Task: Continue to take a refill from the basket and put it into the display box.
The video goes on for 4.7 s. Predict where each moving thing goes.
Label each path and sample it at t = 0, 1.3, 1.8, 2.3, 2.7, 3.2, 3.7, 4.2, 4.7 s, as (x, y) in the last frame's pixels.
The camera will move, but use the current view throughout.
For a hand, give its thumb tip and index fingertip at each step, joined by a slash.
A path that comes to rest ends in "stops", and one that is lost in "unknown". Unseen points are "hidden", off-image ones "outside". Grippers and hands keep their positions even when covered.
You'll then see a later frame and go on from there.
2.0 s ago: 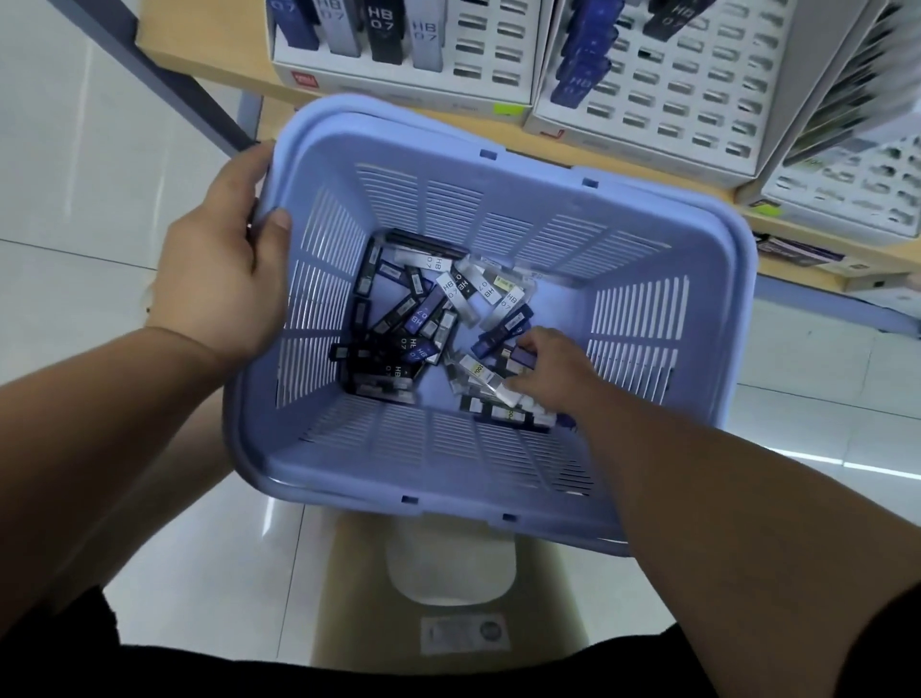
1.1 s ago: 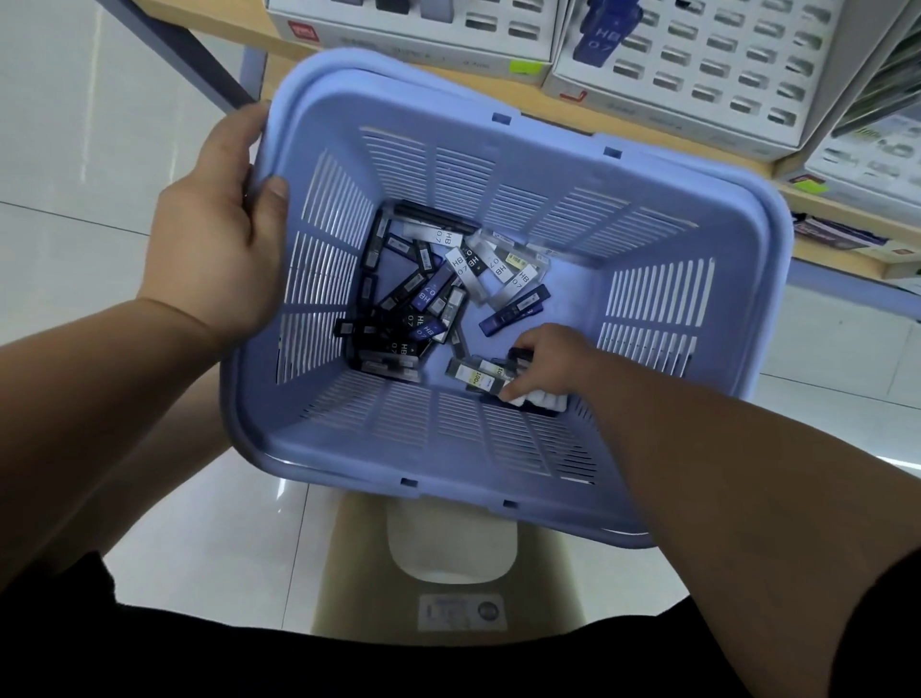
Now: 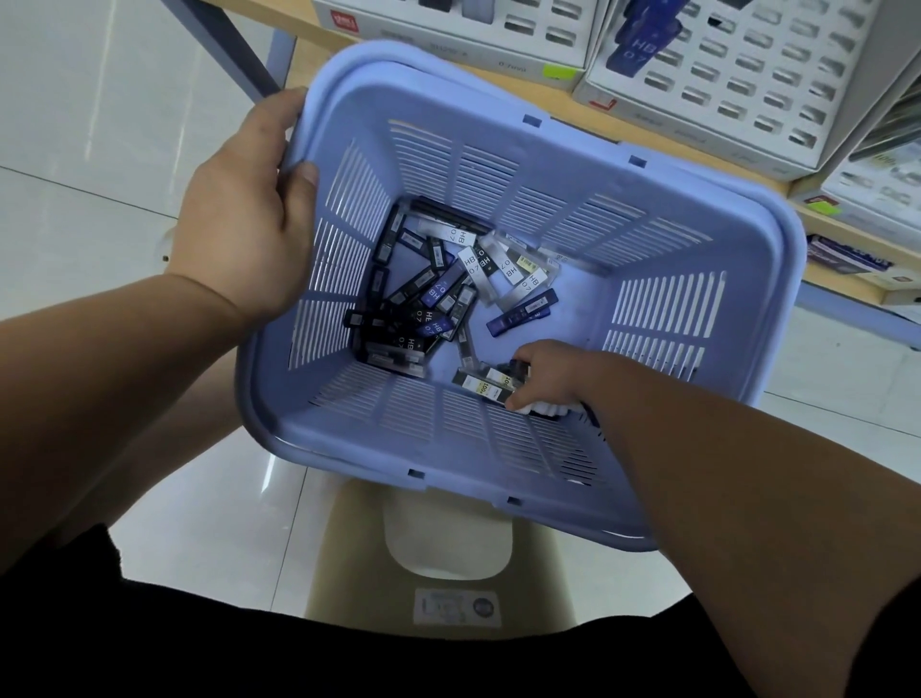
bunch of lead refill cases: (511, 391) (515, 400) (525, 354) (534, 314) (707, 271) outside outside outside outside
left hand: (305, 161)/(301, 95) (305, 163)/(303, 97) (306, 162)/(300, 91) (305, 166)/(296, 97) (636, 314)/(624, 308) outside outside outside outside
right hand: (510, 406)/(516, 386) (513, 415)/(505, 387) (503, 369)/(510, 341) (506, 310)/(501, 287) (653, 245)/(624, 235) outside outside outside outside

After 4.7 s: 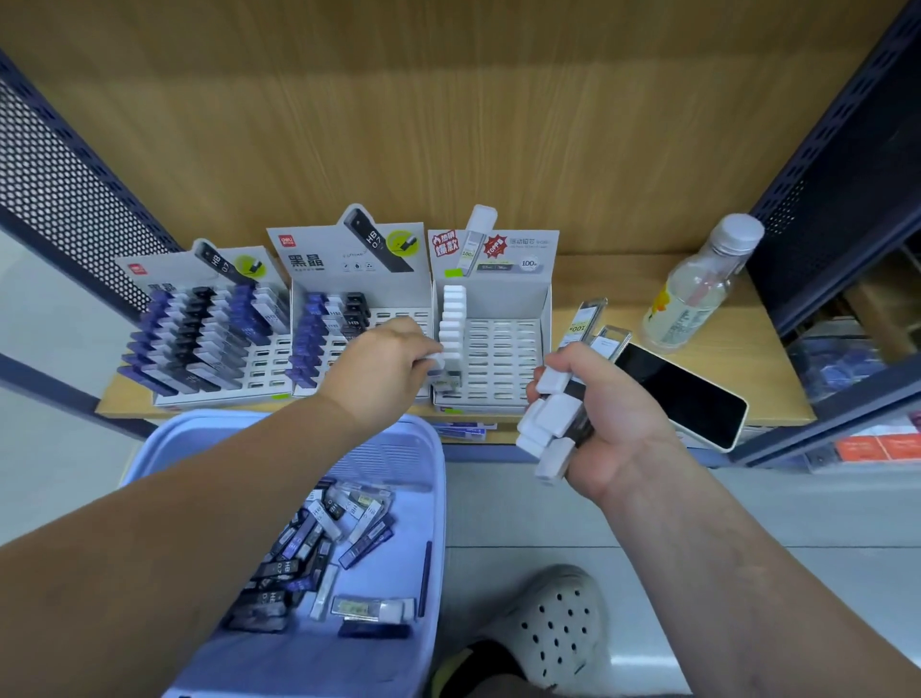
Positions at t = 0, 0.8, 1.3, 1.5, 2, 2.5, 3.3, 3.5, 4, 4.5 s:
bunch of lead refill cases: (566, 399) (550, 389) (511, 402) (512, 408) (543, 396) (554, 392) (545, 393) stops
white-capped clear refill case: hidden hidden (492, 345) (493, 336) (461, 278) (478, 294) (484, 302) (483, 299) (483, 287) (483, 287)
white-capped clear refill case: hidden hidden hidden hidden hidden hidden hidden hidden (540, 369) (491, 316)
left hand: (425, 362)/(434, 353) (446, 366)/(449, 365) (497, 367)/(498, 358) (489, 394)/(497, 359) (435, 290)/(424, 281) (476, 283)/(479, 286) (463, 292)/(463, 305) (492, 291)/(493, 303) (531, 410)/(509, 401) (455, 336)/(459, 328)
right hand: (533, 366)/(554, 374) (516, 351)/(524, 356) (471, 370)/(464, 364) (468, 356)/(458, 360) (505, 346)/(514, 351) (517, 344)/(529, 349) (506, 341)/(516, 346) (511, 331)/(521, 340) (512, 323)/(515, 346) (508, 324)/(521, 334)

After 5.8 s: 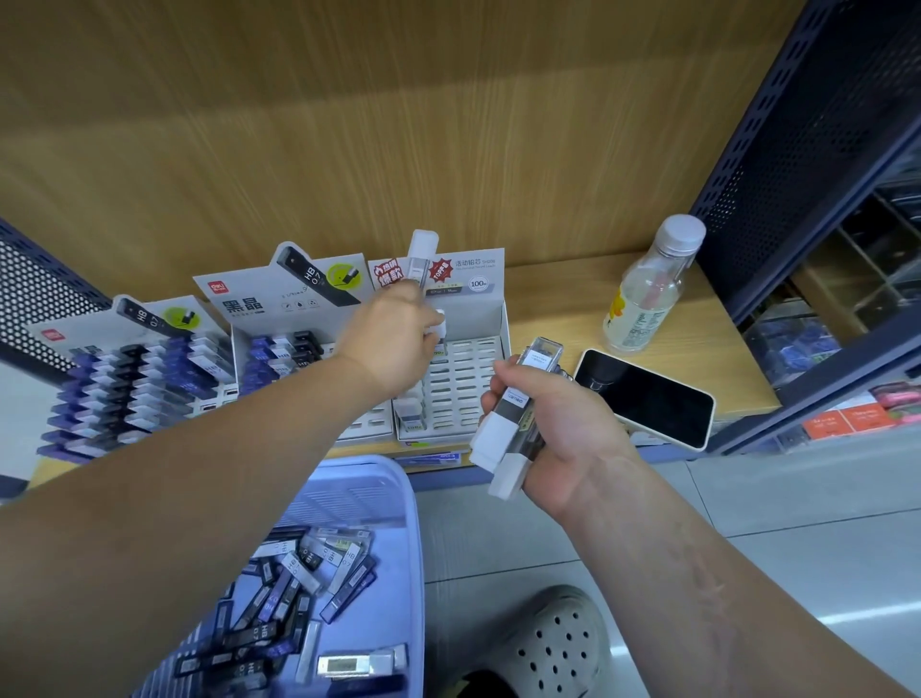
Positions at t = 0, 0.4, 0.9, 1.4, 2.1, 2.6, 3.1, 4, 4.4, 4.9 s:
white-capped clear refill case: hidden (507, 392) (435, 360) (431, 337) (436, 337) (427, 341) stops
white-capped clear refill case: hidden hidden hidden hidden hidden (510, 399) (494, 406) (434, 357) (424, 342) (434, 351)
left hand: (430, 330)/(431, 326) (491, 431)/(477, 441) (391, 354)/(401, 344) (419, 327)/(421, 323) (427, 334)/(428, 338) (473, 387)/(470, 417) (474, 436)/(476, 445) (407, 322)/(411, 336) (422, 324)/(423, 323) (431, 338)/(428, 342)
right hand: (483, 367)/(494, 362) (492, 352)/(498, 356) (482, 338)/(478, 359) (496, 342)/(494, 357) (500, 342)/(500, 356) (498, 363)/(500, 361) (493, 357)/(479, 355) (509, 349)/(502, 365) (506, 354)/(497, 369) (499, 353)/(493, 367)

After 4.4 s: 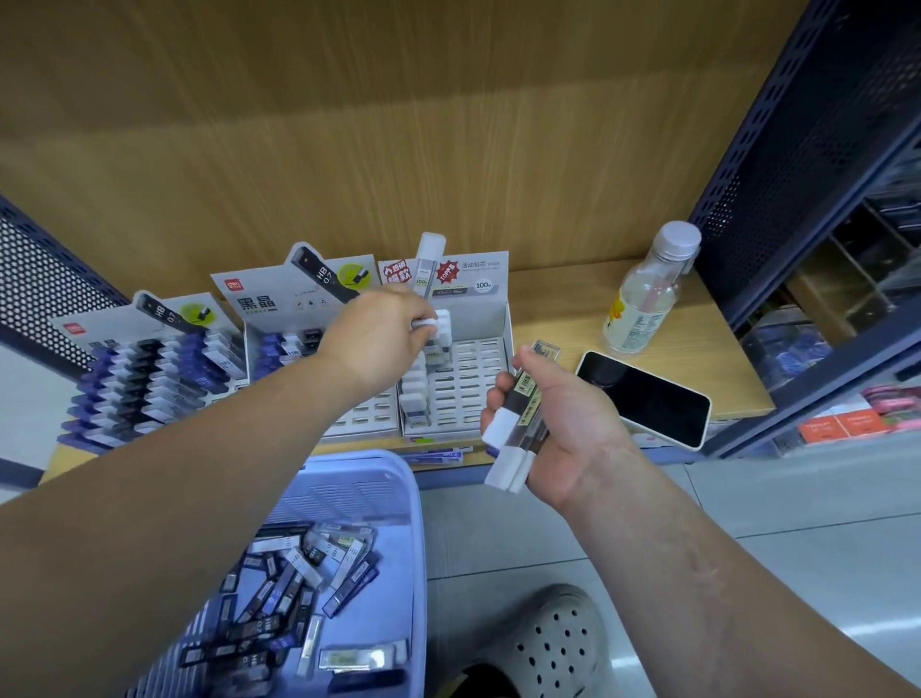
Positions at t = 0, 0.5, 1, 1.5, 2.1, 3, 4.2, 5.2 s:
bunch of lead refill cases: (521, 417) (517, 418) (523, 404) (508, 412) (505, 428) (517, 432) (517, 398) (366, 468)
white-capped clear refill case: hidden hidden hidden (504, 384) (476, 367) (435, 361) (440, 353) (440, 353)
dark blue refill case: hidden hidden hidden (540, 355) (504, 396) (521, 392) (523, 372) (275, 402)
left hand: (429, 322)/(430, 321) (437, 337)/(434, 341) (438, 353)/(448, 322) (482, 421)/(478, 413) (420, 378)/(448, 368) (432, 343)/(415, 356) (451, 354)/(445, 391) (258, 434)/(250, 395)
right hand: (510, 350)/(501, 364) (503, 349)/(497, 362) (508, 343)/(502, 342) (497, 345)/(486, 348) (493, 346)/(478, 357) (507, 353)/(496, 369) (522, 327)/(517, 337) (309, 388)/(304, 399)

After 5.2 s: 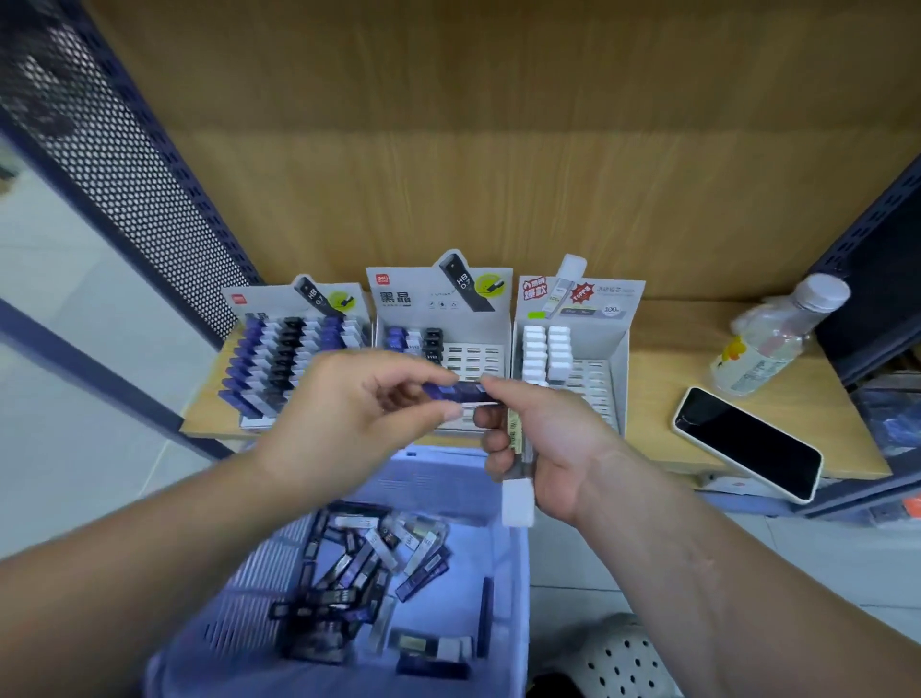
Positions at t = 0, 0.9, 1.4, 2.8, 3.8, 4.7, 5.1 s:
bunch of lead refill cases: (518, 463) (415, 406) (419, 404) (424, 403) (436, 366) hidden hidden
dark blue refill case: (460, 391) (309, 356) (323, 355) (329, 356) hidden hidden hidden
white-capped clear refill case: hidden hidden hidden hidden hidden (538, 402) (554, 453)
white-capped clear refill case: hidden hidden hidden hidden hidden (506, 374) (506, 422)
left hand: (469, 417)/(466, 382) (300, 345)/(303, 343) (316, 340)/(311, 345) (325, 339)/(325, 349) (393, 359)/(381, 383) (486, 372)/(502, 370) (513, 402)/(492, 415)
right hand: (475, 383)/(464, 393) (384, 341)/(377, 355) (386, 341)/(380, 355) (404, 333)/(390, 353) (462, 292)/(443, 320) (531, 332)/(521, 352) (522, 435)/(539, 434)

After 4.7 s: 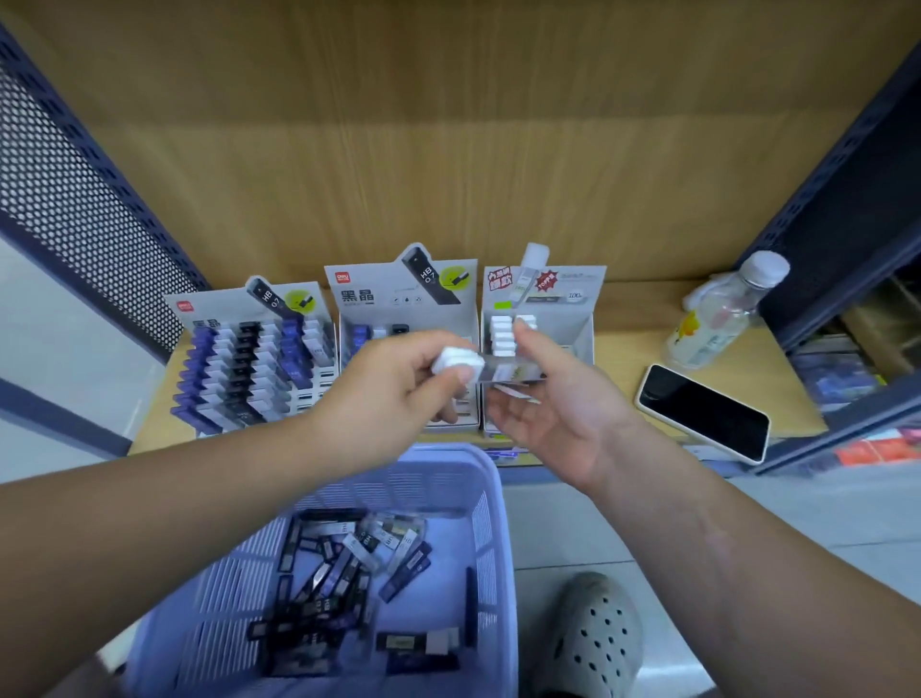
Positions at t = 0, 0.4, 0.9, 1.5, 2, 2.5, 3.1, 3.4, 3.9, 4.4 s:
white-capped clear refill case: (515, 393) (534, 442) (570, 400) (547, 358) (533, 364) (528, 372) (529, 368) stops
white-capped clear refill case: (482, 368) (485, 416) (458, 400) (431, 395) (428, 408) (438, 393) (513, 390) (538, 368) (539, 378) (531, 387)
left hand: (462, 368)/(478, 364) (490, 395)/(470, 409) (445, 376)/(443, 399) (421, 370)/(425, 387) (416, 379)/(424, 398) (406, 366)/(426, 381) (497, 355)/(494, 357) (515, 342)/(518, 343) (501, 385)/(499, 342) (499, 381)/(498, 338)
right hand: (504, 324)/(495, 345) (502, 428)/(519, 425) (563, 387)/(568, 358) (554, 345)/(556, 343) (544, 352)/(543, 346) (554, 375)/(529, 360) (506, 358)/(486, 325) (540, 357)/(530, 341) (555, 367)/(551, 358) (546, 378)/(531, 373)

